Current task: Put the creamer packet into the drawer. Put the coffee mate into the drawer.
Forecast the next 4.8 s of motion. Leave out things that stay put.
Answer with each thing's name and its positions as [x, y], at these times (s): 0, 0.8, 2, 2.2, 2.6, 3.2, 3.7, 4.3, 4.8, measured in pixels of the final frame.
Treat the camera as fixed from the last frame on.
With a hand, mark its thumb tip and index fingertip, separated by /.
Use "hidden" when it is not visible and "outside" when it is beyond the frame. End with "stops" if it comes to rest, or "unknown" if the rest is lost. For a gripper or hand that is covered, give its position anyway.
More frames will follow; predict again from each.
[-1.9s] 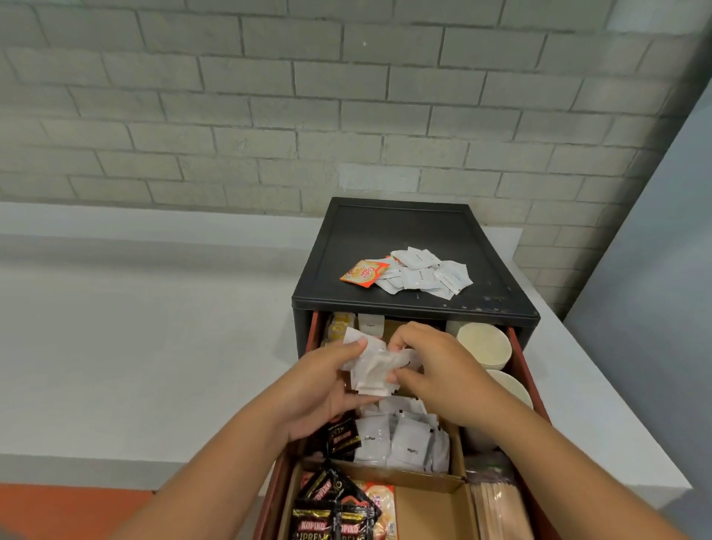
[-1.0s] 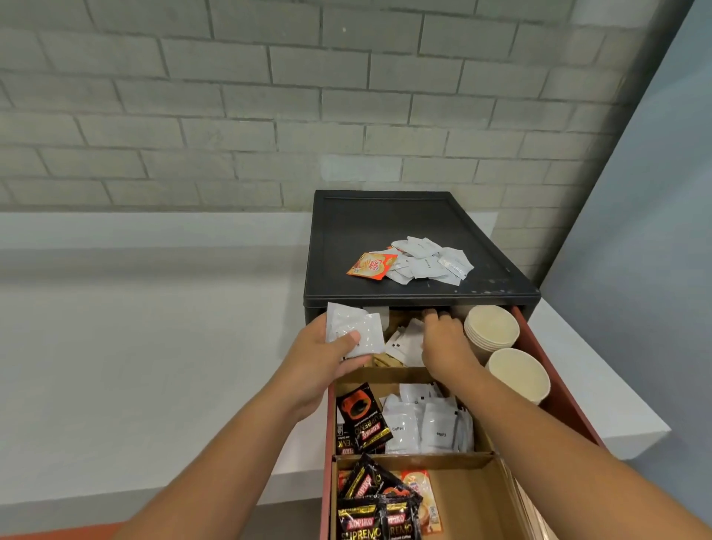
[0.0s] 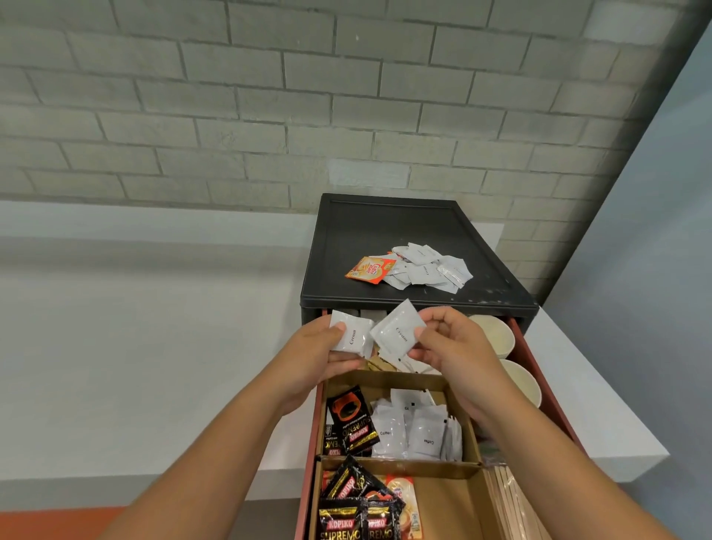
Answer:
white creamer packet: [350, 333] [412, 247] hidden hidden hidden hidden hidden hidden hidden
white creamer packet: [397, 330] [427, 268] hidden hidden hidden hidden hidden hidden hidden
black Kopiko coffee sachet: hidden hidden hidden hidden hidden hidden [419, 317] [359, 429] [359, 429]
bunch of black Kopiko coffee sachets: [358, 507] [358, 507] outside outside outside [412, 395] [354, 349] [349, 341] [378, 340]
left hand: [348, 322]/[353, 316] [364, 336]/[379, 323] [358, 348]/[371, 340] [357, 347]/[370, 340] [358, 345]/[371, 339] [415, 348]/[411, 328] [365, 354]/[353, 319] [358, 346]/[342, 315] [355, 346]/[356, 326]
right hand: [415, 329]/[409, 318] [429, 247]/[431, 245] outside/[356, 497] outside/[345, 469] outside/[332, 477] [404, 389]/[403, 337] [424, 306]/[423, 303] [387, 338]/[386, 334] [407, 331]/[413, 311]

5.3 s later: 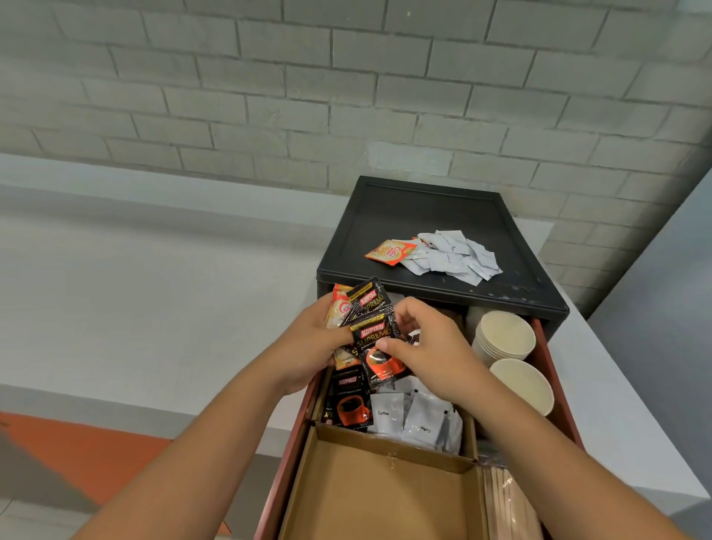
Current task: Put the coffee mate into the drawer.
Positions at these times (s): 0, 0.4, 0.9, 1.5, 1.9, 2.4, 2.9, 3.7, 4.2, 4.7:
bunch of black Kopiko coffee sachets: [374, 332] [381, 327] [396, 318] [374, 383] [352, 391] [355, 399] stops
orange Coffee mate packet: hidden hidden hidden [331, 331] [344, 339] [361, 348] [375, 329] [380, 356] [382, 368] [330, 462]
orange Coffee mate packet: [339, 312] [343, 317] [349, 337] [322, 302] [339, 311] [377, 322] [420, 333] [403, 365] [403, 390] [357, 467]
left hand: [367, 333]/[371, 303] [369, 322]/[370, 300] [361, 302]/[369, 303] [314, 285]/[329, 280] [331, 293]/[342, 289] [372, 306]/[381, 300] [374, 318]/[379, 301] [393, 342]/[396, 332] [400, 360]/[401, 346] [356, 332]/[371, 327]
right hand: [376, 338]/[388, 327] [384, 334]/[384, 301] [412, 311]/[408, 299] [381, 374]/[393, 360] [351, 383]/[368, 351] [370, 316]/[381, 298] [423, 324]/[425, 316] [395, 351]/[398, 339] [400, 377]/[401, 366] [358, 456]/[345, 430]

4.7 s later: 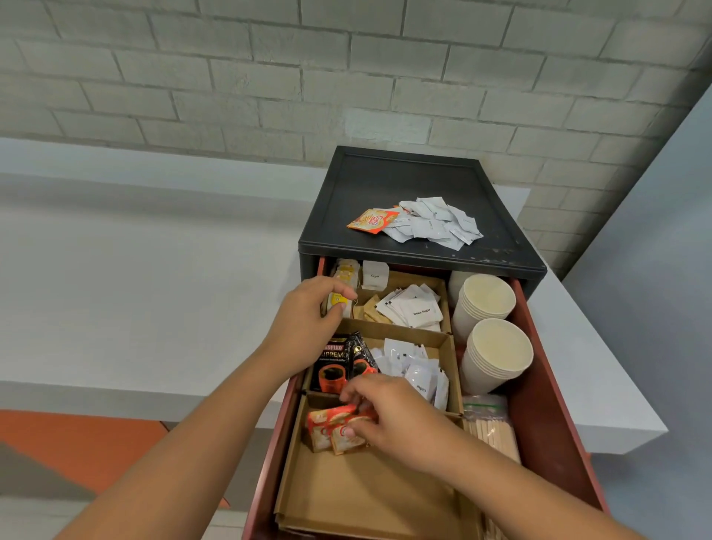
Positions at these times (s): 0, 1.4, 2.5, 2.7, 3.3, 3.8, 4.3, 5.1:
orange Coffee mate packet: [349, 432] [334, 443] [356, 437] stops
orange Coffee mate packet: [373, 220] [373, 220] [373, 220] [373, 220] [369, 203] [363, 197] [348, 190] [364, 193]
orange Coffee mate packet: hidden hidden hidden hidden [399, 206] [407, 209] [396, 177] [417, 201]
left hand: [342, 301]/[357, 295] [342, 303]/[355, 297] [347, 294]/[358, 291] [352, 259]/[361, 253] [361, 208]/[360, 207] [351, 200]/[353, 200] [342, 192]/[339, 191] [364, 201]/[362, 200]
right hand: [350, 419]/[336, 396] [331, 473]/[329, 428] [357, 391]/[356, 375] [390, 286]/[391, 287] [410, 197]/[399, 183] [406, 212]/[396, 211] [396, 154]/[391, 155] [414, 168]/[409, 181]

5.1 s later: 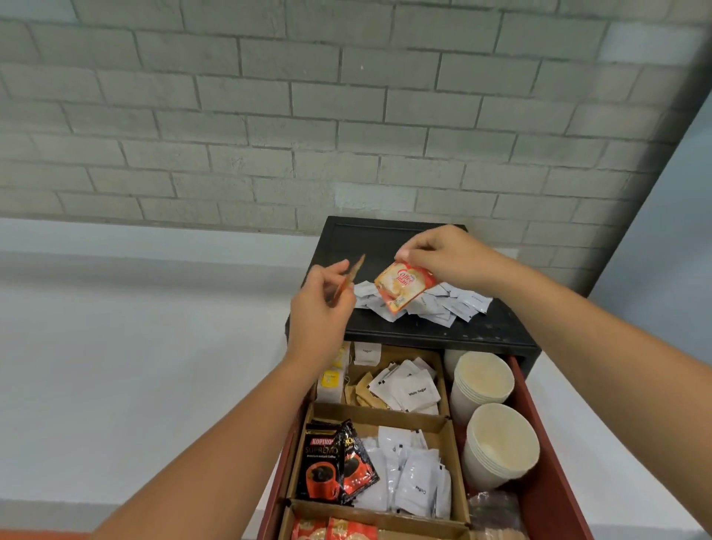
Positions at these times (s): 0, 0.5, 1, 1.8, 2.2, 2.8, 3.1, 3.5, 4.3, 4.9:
bunch of black Kopiko coffee sachets: [337, 463] [337, 463] [337, 463] [337, 463] [337, 463] [337, 463] [337, 463] [337, 463] [337, 463] [356, 479]
orange Coffee mate packet: [309, 531] [309, 531] [309, 531] [309, 531] hidden hidden hidden hidden outside outside
orange Coffee mate packet: [353, 531] [353, 531] [353, 531] outside outside outside outside outside stops
orange Coffee mate packet: [349, 277] [380, 318] [382, 356] outside outside outside outside outside outside outside
orange Coffee mate packet: [403, 284] [408, 327] [411, 370] outside outside outside outside outside outside outside
left hand: [350, 284]/[348, 286] [397, 329]/[382, 289] [397, 367]/[398, 358] [370, 522]/[366, 530] [384, 523]/[367, 510] outside outside outside outside [363, 465]/[370, 461]
right hand: [398, 252]/[394, 263] [398, 305]/[388, 292] [399, 379]/[395, 334] outside outside/[419, 513] outside outside outside outside [396, 506]/[394, 487]

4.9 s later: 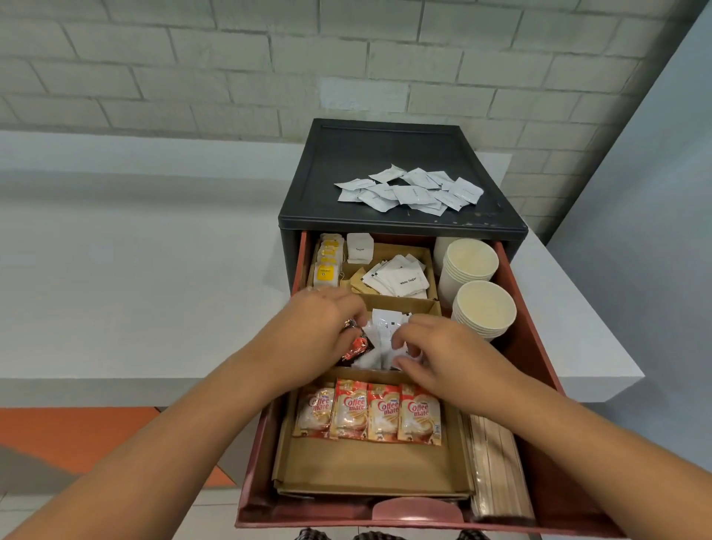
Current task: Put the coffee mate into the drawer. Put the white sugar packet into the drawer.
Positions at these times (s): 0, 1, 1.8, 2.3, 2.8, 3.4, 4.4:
bunch of black Kopiko coffee sachets: [354, 345] [338, 348] [340, 345] [336, 346] [326, 339] [327, 336] [328, 325]
left hand: [359, 329]/[366, 325] [328, 317]/[336, 316] [327, 320]/[347, 311] [330, 324]/[342, 308] [332, 316]/[356, 280] [320, 269]/[348, 274] [326, 264]/[351, 261]
right hand: [389, 357]/[387, 345] [366, 351]/[363, 309] [375, 339]/[369, 320] [364, 341]/[351, 325] [358, 345]/[351, 328] [341, 327]/[342, 301] [318, 335]/[330, 295]

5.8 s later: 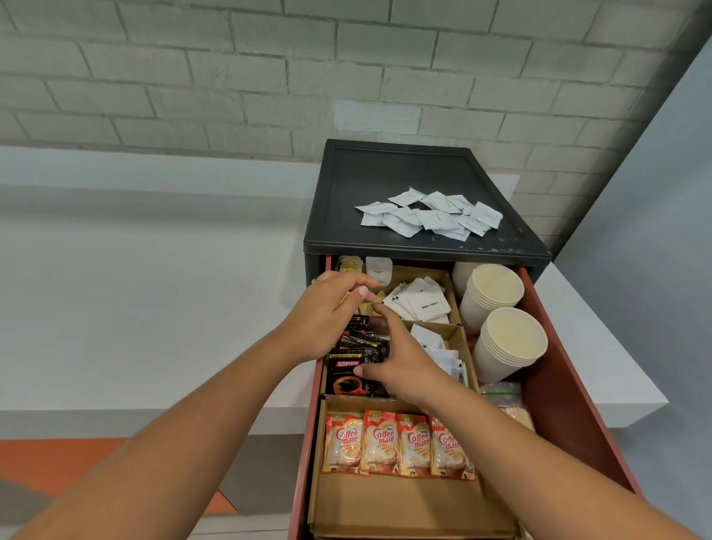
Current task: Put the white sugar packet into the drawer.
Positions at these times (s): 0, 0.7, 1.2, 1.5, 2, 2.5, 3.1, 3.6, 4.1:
bunch of white sugar packets: [419, 301] [419, 301] [419, 301] [419, 301] [419, 301] [419, 301] [419, 301] [408, 299] [401, 300]
right hand: [350, 370]/[369, 302] [356, 355]/[373, 312] [367, 372]/[373, 318] [389, 374]/[379, 322] [382, 363]/[380, 356] [350, 350]/[360, 341] [356, 358]/[359, 328] [409, 316]/[403, 296] [397, 309]/[414, 287]

